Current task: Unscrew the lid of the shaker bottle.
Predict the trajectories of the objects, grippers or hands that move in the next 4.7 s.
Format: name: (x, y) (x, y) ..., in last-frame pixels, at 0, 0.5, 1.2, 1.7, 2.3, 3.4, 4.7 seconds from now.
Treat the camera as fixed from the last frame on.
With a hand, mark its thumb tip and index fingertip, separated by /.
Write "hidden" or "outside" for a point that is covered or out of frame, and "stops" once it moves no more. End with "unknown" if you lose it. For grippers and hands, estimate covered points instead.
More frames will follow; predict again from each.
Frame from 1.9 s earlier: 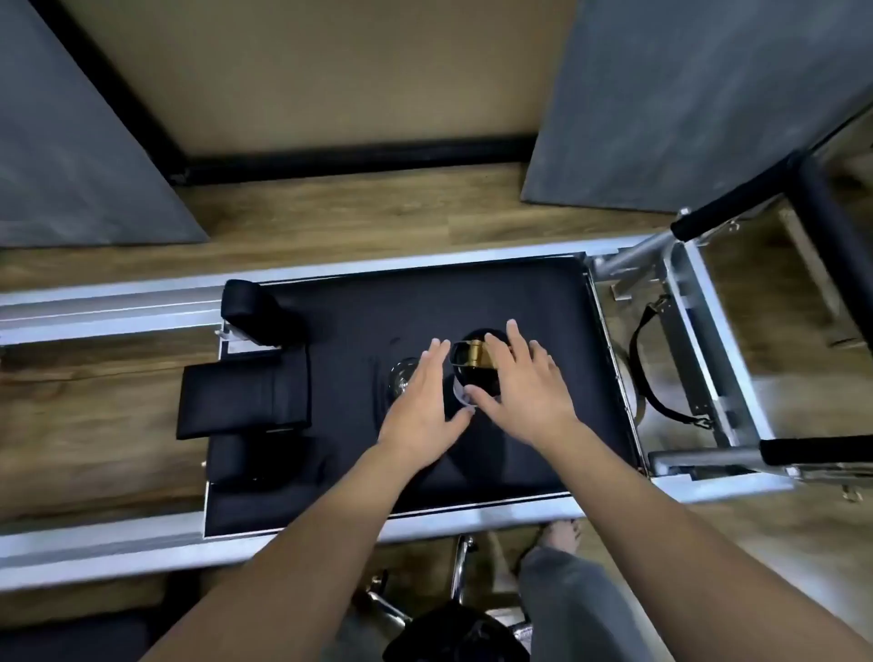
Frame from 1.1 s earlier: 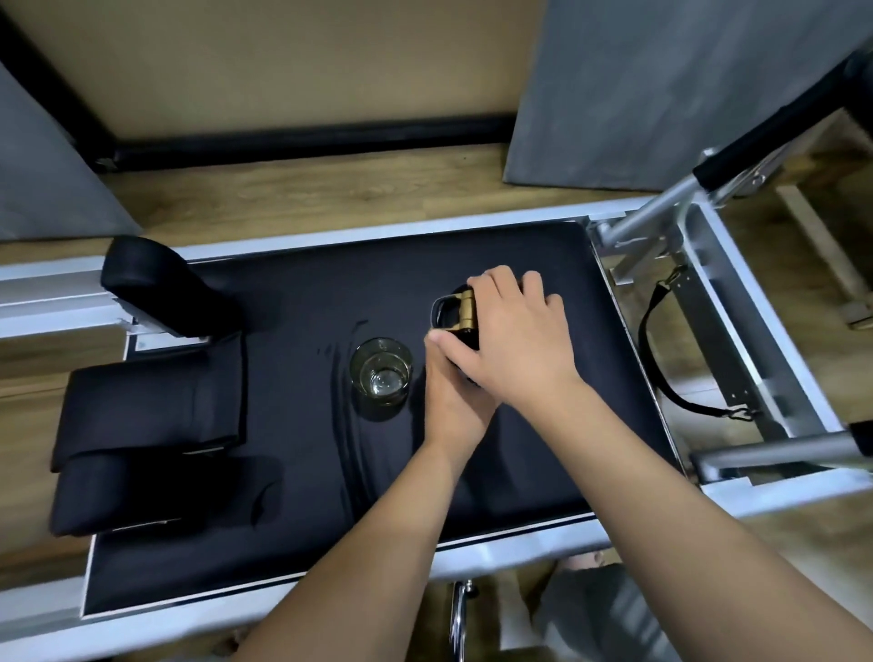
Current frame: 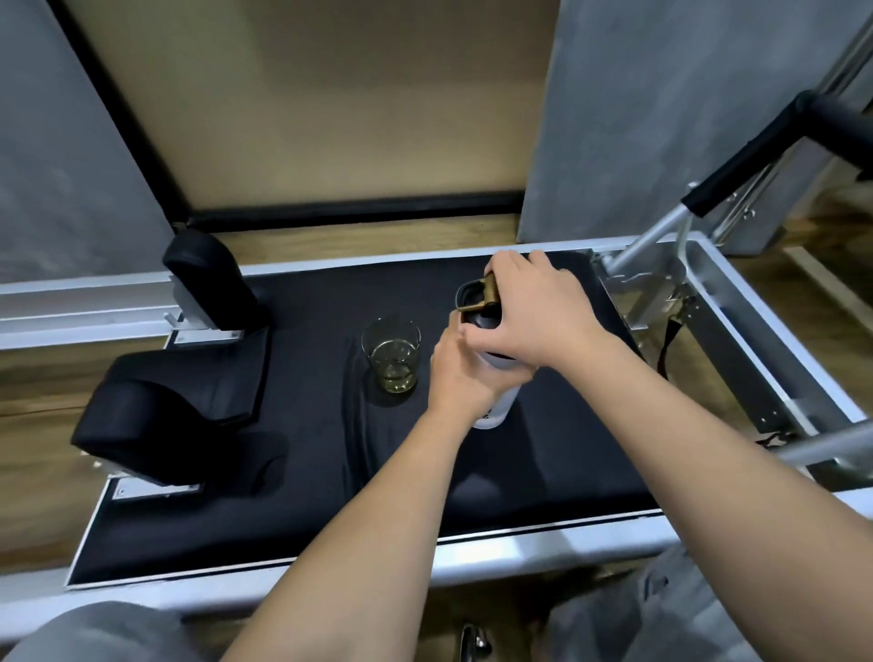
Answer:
black shaker lid with gold flip cap: (499, 303) (495, 314) (497, 319) (489, 326) (495, 326) (491, 314) (489, 320)
left hand: (534, 364)/(491, 322) (524, 368)/(486, 306) (529, 384)/(488, 326) (512, 379)/(483, 328) (522, 385)/(475, 334) (518, 370)/(480, 321) (519, 384)/(484, 334)
right hand: (463, 330)/(492, 290) (441, 287)/(459, 284) (442, 336)/(521, 278) (440, 318)/(457, 338) (498, 269)/(545, 312) (445, 292)/(532, 286) (425, 321)/(441, 299)

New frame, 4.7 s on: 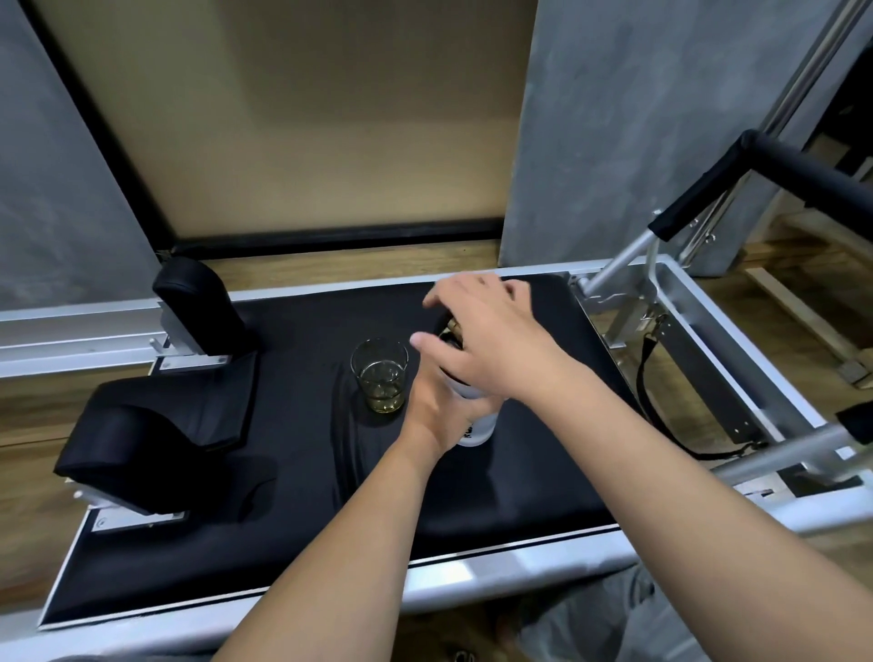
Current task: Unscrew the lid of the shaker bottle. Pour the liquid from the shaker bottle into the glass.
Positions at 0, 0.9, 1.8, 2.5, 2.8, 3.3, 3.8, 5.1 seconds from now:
translucent shaker bottle: (476, 401) (478, 401) (478, 377) (478, 374) (477, 379) (449, 389) (453, 395) (453, 386)
black shaker lid with gold flip cap: (475, 338) (479, 342) (551, 335) (535, 400) (538, 428) stops
left hand: (504, 400)/(470, 352) (485, 364)/(486, 345) (505, 398)/(460, 347) (507, 396)/(459, 340) (505, 387)/(459, 339) (466, 364)/(420, 354) (466, 376)/(427, 365) (461, 374)/(436, 376)
right hand: (414, 340)/(429, 319) (424, 358)/(455, 303) (559, 315)/(557, 315) (556, 397)/(563, 395) (484, 436)/(499, 371) (429, 441)/(466, 379) (444, 440)/(470, 373) (450, 427)/(467, 372)

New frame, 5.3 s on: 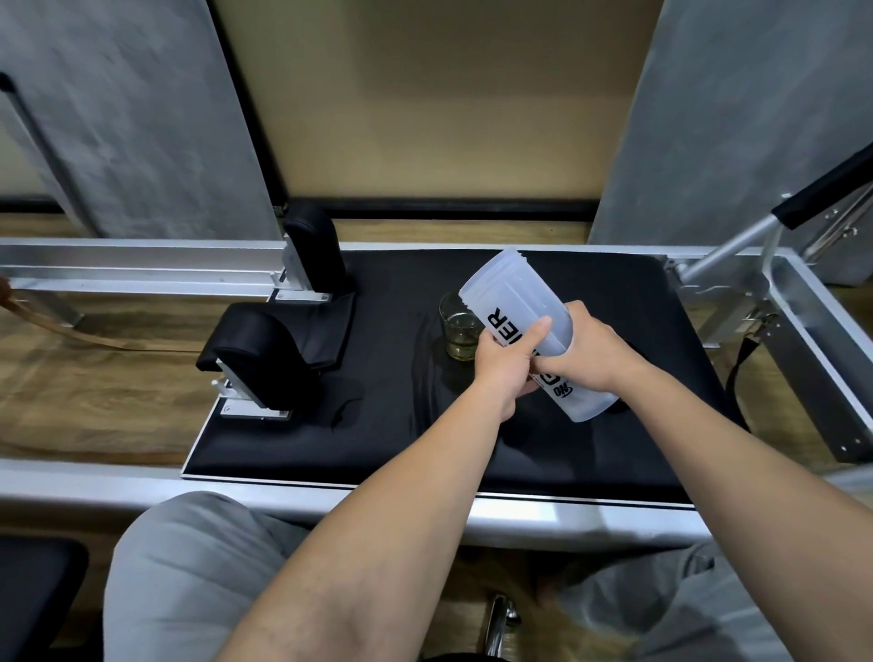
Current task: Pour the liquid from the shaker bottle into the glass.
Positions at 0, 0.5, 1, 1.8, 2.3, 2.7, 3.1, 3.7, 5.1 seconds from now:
left hand: (546, 321)/(521, 326) (541, 321)/(521, 332) (539, 323)/(523, 335) (532, 315)/(519, 332) (529, 313)/(518, 331) (532, 312)/(520, 330) stops

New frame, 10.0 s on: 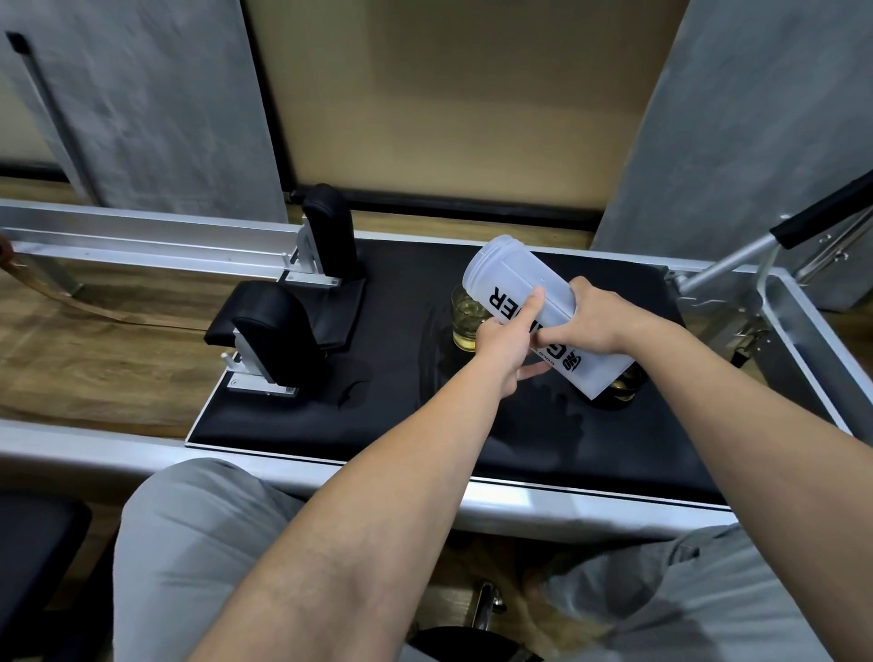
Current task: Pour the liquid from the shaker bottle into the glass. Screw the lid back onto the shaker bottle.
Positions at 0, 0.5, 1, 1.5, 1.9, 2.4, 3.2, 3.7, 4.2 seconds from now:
translucent shaker bottle: (546, 315) (530, 316) (536, 290) (528, 315) (539, 324) (548, 333) (551, 332) (558, 330) (552, 340)
black shaker lid with gold flip cap: (617, 385) (617, 385) (617, 385) (617, 385) (617, 385) (645, 353) (695, 287) (744, 199) (731, 214)
left hand: (541, 293)/(534, 315) (534, 304)/(516, 308) (555, 301)/(506, 274) (552, 333)/(500, 294) (565, 340)/(516, 305) (567, 359)/(525, 316) (576, 357)/(527, 302) (598, 327)/(533, 245) (587, 337)/(538, 253)
right hand: (530, 344)/(564, 313) (515, 350)/(549, 313) (517, 334)/(555, 289) (514, 357)/(536, 316) (530, 372)/(556, 330) (636, 367)/(640, 385) (653, 310)/(654, 321) (642, 242)/(652, 236) (570, 318)/(587, 287)

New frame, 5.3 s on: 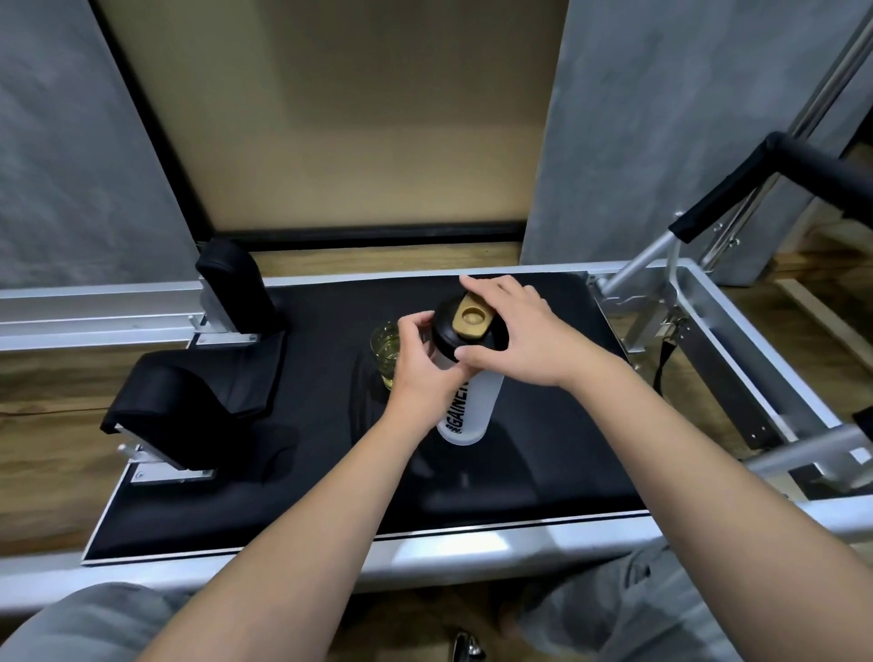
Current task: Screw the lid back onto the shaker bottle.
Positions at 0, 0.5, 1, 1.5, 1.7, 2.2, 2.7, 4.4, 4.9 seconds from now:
black shaker lid with gold flip cap: (471, 325) (469, 329) (465, 330) (465, 335) (468, 339) (467, 337) (466, 339) (467, 345) (466, 347)
left hand: (488, 360)/(441, 321) (505, 384)/(437, 322) (478, 350)/(472, 332) (495, 387)/(454, 332) (492, 393)/(455, 340) (466, 349)/(489, 355) (501, 392)/(449, 335) (494, 403)/(445, 338) (505, 397)/(448, 343)
right hand: (460, 350)/(463, 280) (441, 332)/(493, 303) (451, 358)/(447, 284) (459, 370)/(449, 288) (428, 349)/(488, 296) (425, 363)/(463, 298) (440, 364)/(464, 290) (433, 373)/(448, 314) (437, 385)/(442, 318)

